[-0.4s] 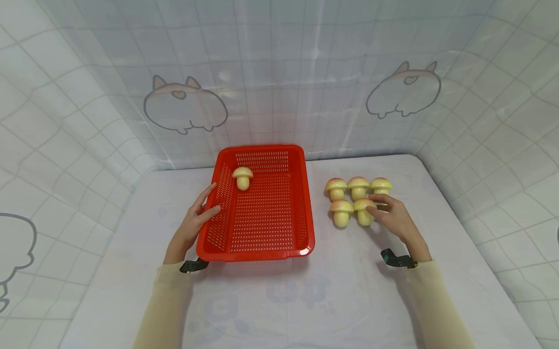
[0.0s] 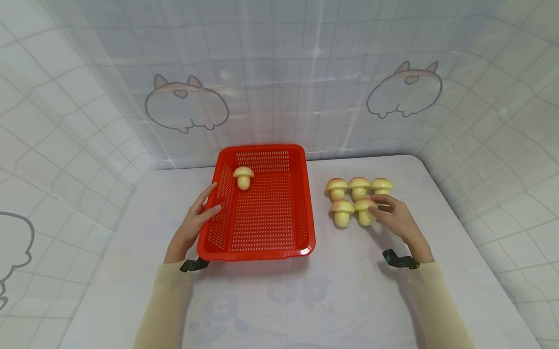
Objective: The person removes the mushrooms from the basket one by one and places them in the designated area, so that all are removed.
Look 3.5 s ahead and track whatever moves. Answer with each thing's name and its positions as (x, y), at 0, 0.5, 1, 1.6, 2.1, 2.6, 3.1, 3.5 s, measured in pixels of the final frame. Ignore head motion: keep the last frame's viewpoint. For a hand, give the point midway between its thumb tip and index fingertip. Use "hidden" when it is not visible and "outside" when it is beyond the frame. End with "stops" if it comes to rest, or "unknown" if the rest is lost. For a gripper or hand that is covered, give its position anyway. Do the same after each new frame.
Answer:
right hand: (365, 202) (368, 192) (353, 177) (323, 170) (305, 169) (287, 167) (279, 160) (267, 160)

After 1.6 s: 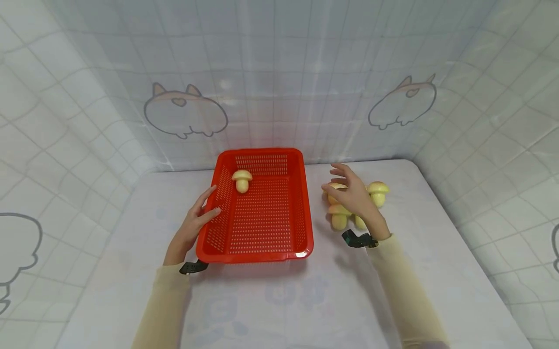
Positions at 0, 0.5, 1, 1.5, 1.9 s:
right hand: (320, 175) (303, 174) (285, 173) (277, 166) (266, 165)

